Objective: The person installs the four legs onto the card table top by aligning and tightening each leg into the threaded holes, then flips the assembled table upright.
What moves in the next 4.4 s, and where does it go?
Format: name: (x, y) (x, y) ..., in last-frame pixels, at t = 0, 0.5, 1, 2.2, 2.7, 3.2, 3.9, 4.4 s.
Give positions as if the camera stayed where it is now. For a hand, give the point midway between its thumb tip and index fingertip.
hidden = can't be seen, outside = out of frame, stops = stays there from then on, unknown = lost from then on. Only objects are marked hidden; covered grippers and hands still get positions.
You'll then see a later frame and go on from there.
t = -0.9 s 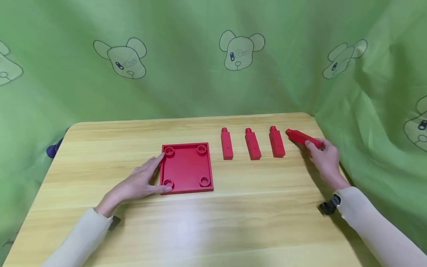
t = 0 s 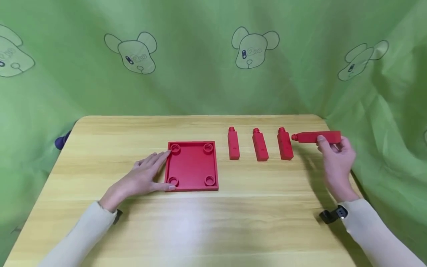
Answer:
red table leg: (317, 137) (292, 135) (260, 135) (190, 135) (180, 134) (173, 138) stops
right hand: (330, 135) (307, 133) (274, 132) (203, 131) (191, 128) (186, 134) stops

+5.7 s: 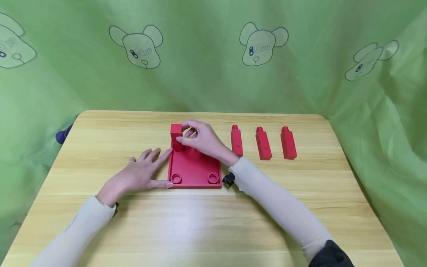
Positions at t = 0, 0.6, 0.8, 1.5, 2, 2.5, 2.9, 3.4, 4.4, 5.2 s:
right hand: (189, 134) (188, 133) (187, 133) (186, 135) (187, 135) (186, 133) (187, 134) (186, 135) (208, 131) (268, 133)

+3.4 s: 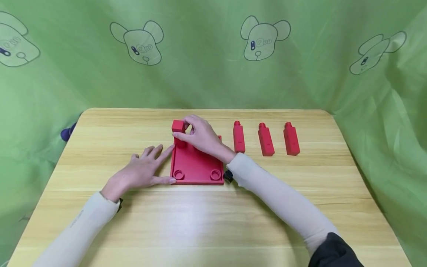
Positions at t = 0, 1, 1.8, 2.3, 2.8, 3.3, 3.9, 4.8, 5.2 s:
red table leg: (292, 139) (292, 139) (292, 139) (292, 139) (292, 139) (295, 139) (306, 138) (278, 119) (250, 118)
right hand: (188, 132) (209, 128) (270, 129) (302, 135) (305, 139) (308, 148) (320, 138) (292, 116) (265, 114)

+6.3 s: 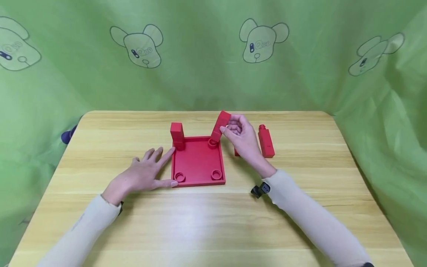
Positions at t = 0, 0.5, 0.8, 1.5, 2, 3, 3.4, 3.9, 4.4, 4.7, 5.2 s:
red table leg: (220, 128) (216, 130) (215, 132) stops
right hand: (235, 124) (230, 126) (228, 130) (224, 131) (225, 133) (225, 134) (224, 132) stops

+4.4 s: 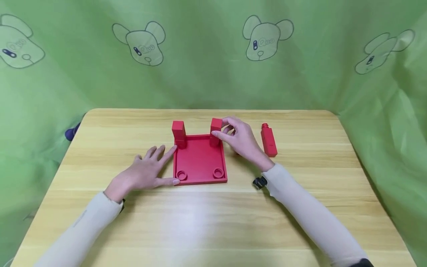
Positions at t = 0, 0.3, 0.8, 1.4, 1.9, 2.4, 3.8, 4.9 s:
red table leg: (269, 140) (269, 140) (269, 140) (269, 140) (269, 140) (268, 139) (274, 139) (244, 150)
right hand: (226, 131) (225, 130) (224, 130) (240, 128) (278, 137) (279, 145) (290, 141) (261, 138)

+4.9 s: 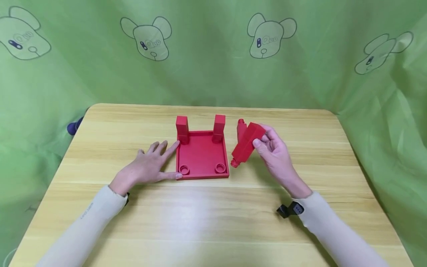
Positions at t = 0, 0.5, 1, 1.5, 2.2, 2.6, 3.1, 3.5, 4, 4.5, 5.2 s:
red table leg: (247, 145) (218, 149) (196, 149) (189, 155) (183, 159) stops
right hand: (263, 134) (235, 139) (211, 142) (203, 148) (195, 157) (193, 158) (195, 160) stops

